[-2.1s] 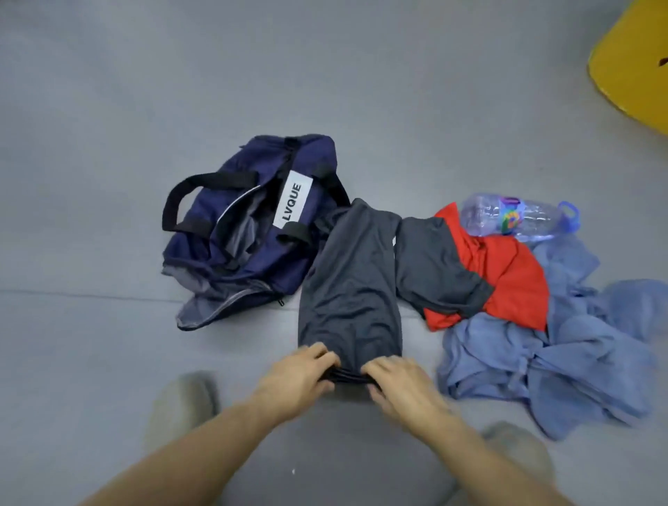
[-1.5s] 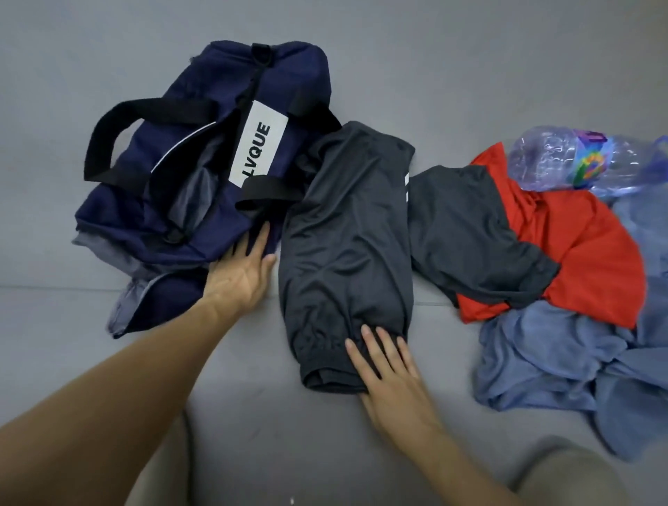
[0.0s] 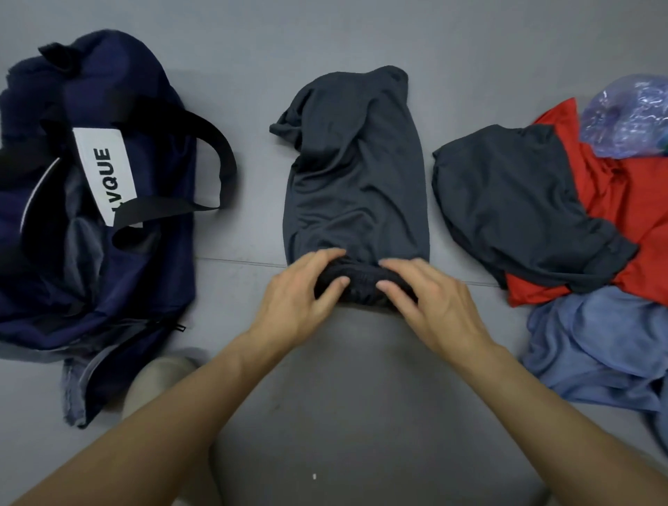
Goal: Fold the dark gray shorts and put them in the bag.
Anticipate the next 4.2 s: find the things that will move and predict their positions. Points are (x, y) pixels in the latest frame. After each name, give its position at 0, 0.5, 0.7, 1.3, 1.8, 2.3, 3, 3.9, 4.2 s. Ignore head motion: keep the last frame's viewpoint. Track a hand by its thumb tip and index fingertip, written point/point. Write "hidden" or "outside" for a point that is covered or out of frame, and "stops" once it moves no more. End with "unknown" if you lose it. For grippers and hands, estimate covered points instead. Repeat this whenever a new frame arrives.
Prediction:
dark gray shorts: (357, 190) (357, 185) (356, 180) (352, 193) (350, 189) (352, 183) (353, 204) (351, 239) (353, 231)
left hand: (342, 277)/(341, 251) (349, 279)/(353, 245) (340, 288)/(345, 241) (331, 237)/(318, 232) (340, 243)/(345, 229) (332, 240)/(328, 213) (317, 228)/(326, 208) (333, 235)/(315, 240) (337, 237)/(329, 224)
right hand: (382, 280)/(383, 259) (372, 301)/(379, 248) (381, 267)/(379, 244) (379, 247)/(392, 216) (375, 287)/(382, 233) (384, 248)/(395, 229) (370, 271)/(371, 234) (389, 238)/(395, 211) (370, 276)/(367, 228)

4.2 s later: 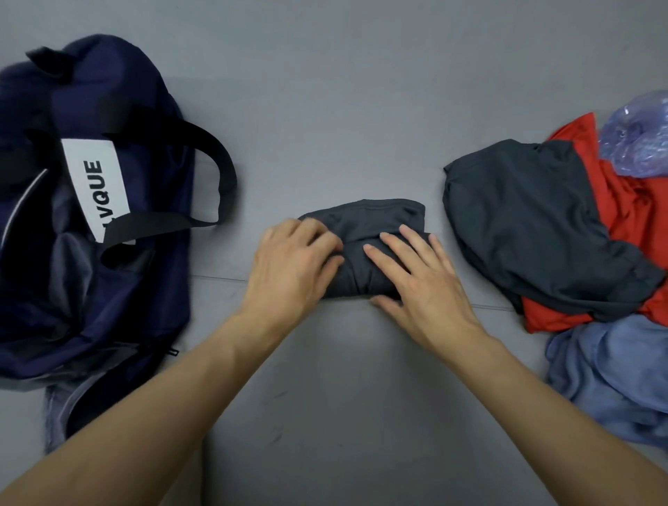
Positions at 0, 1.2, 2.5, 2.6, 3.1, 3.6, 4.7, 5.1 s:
dark gray shorts: (360, 250) (386, 244) outside outside outside (122, 219) (128, 214) (131, 195)
navy duffel bag: (92, 219) (92, 219) (92, 219) (92, 219) (101, 238) (117, 239) (149, 245) (150, 250)
left hand: (343, 258)/(335, 243) (376, 184)/(377, 177) outside outside outside (143, 234)/(103, 189) (141, 231)/(106, 167) (147, 211)/(131, 160)
right hand: (377, 298)/(374, 246) (381, 224)/(381, 208) outside outside (58, 210)/(106, 212) (117, 224)/(57, 129) (125, 244)/(58, 130) (122, 257)/(53, 147)

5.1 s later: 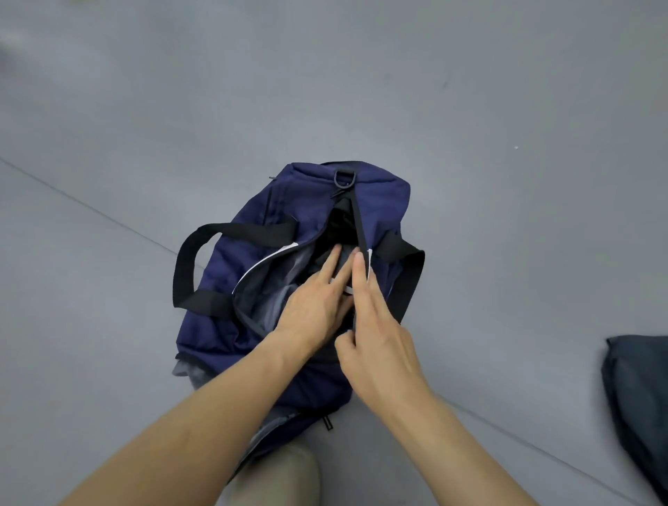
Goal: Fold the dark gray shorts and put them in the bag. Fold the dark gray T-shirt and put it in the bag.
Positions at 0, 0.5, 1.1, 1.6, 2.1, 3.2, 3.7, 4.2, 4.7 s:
dark gray shorts: (345, 273) (328, 291) stops
dark gray T-shirt: (639, 402) (639, 402) (639, 402) (665, 394) outside hidden hidden hidden hidden
navy duffel bag: (294, 297) (298, 263) stops
left hand: (352, 289)/(354, 246) (352, 251)/(344, 215) outside outside unknown
right hand: (352, 335)/(362, 250) (438, 372)/(473, 298) outside outside unknown

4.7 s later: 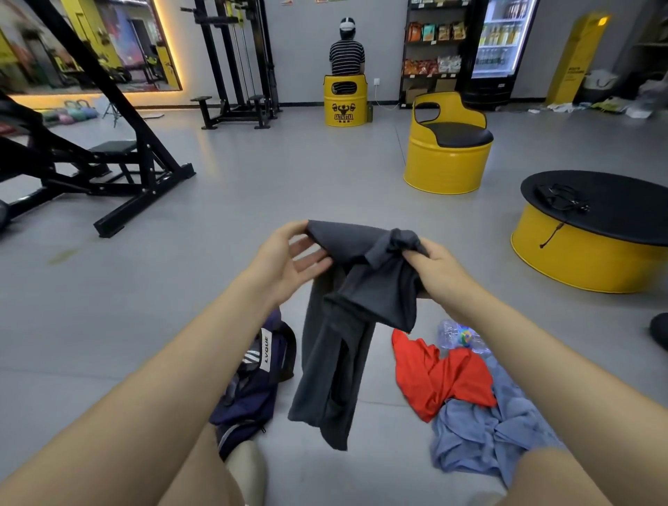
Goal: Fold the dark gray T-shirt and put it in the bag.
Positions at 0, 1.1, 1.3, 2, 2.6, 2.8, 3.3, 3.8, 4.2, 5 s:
dark gray T-shirt: (353, 303) (379, 283) (381, 304) (351, 343) (369, 360) (374, 363) (331, 352) (336, 335) (346, 323) (347, 288)
left hand: (310, 224)/(315, 229) (386, 288)/(371, 278) (367, 264)/(372, 271) (348, 250)/(361, 248) (339, 249)/(347, 222) (334, 249)/(347, 236) (280, 221)/(288, 223) (264, 257)/(265, 246) (290, 243)/(288, 252) (292, 293)/(287, 295)
right hand: (402, 245)/(388, 247) (396, 201)/(386, 196) (386, 195)/(376, 203) (349, 274)/(358, 234) (352, 249)/(334, 242) (351, 256)/(348, 245) (421, 275)/(392, 256) (402, 293)/(395, 259) (406, 257)/(405, 259) (430, 298)/(430, 296)

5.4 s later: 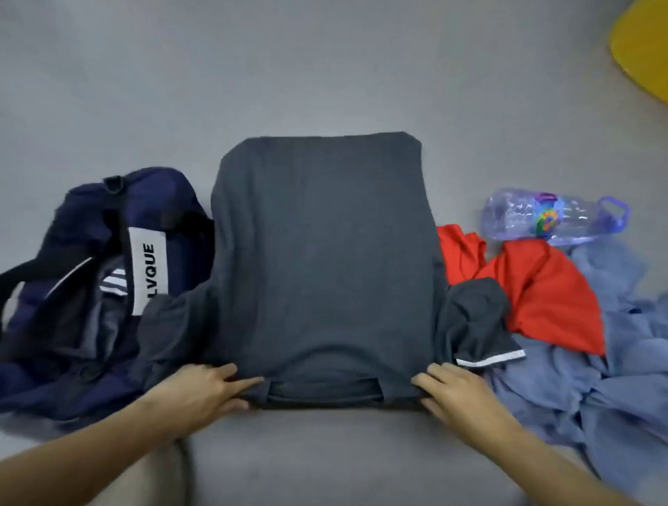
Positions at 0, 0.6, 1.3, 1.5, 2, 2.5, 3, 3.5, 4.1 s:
dark gray T-shirt: (326, 271) (335, 290) (333, 290) (336, 288) (333, 287) (326, 287) (325, 286) (327, 286) (327, 280)
left hand: (249, 401)/(259, 384) (280, 431)/(276, 418) (523, 369)/(506, 329) (513, 346)/(512, 338) (390, 391)/(385, 364) (253, 354)/(250, 333) (199, 342)/(189, 331) (301, 397)/(295, 375) (266, 432)/(287, 381)
right hand: (428, 418)/(420, 395) (482, 396)/(468, 392) (481, 298)/(463, 272) (480, 300)/(460, 275) (397, 307)/(385, 289) (312, 342)/(308, 336) (240, 337)/(245, 321) (286, 325)/(281, 313) (430, 479)/(400, 397)

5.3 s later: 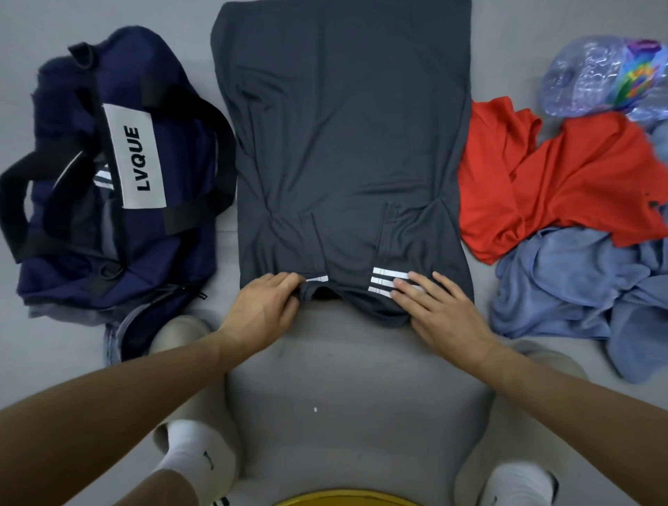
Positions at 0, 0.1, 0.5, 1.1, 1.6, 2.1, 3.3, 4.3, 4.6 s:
dark gray T-shirt: (350, 162) (348, 159) (347, 154) (347, 135) (352, 124) (351, 130) (339, 156) (342, 164) (342, 165)
left hand: (290, 297)/(297, 287) (292, 291)/(300, 280) (278, 305)/(302, 289) (263, 53)/(286, 28) (314, 117)/(313, 87) (299, 173)/(285, 133) (257, 256)/(257, 221) (252, 287)/(270, 266) (255, 278)/(266, 270)
right hand: (416, 310)/(397, 292) (412, 304)/(398, 290) (425, 309)/(401, 290) (421, 62)/(408, 67) (386, 124)/(393, 89) (415, 164)/(411, 130) (414, 297)/(404, 257) (404, 289)/(390, 266) (412, 273)/(401, 263)

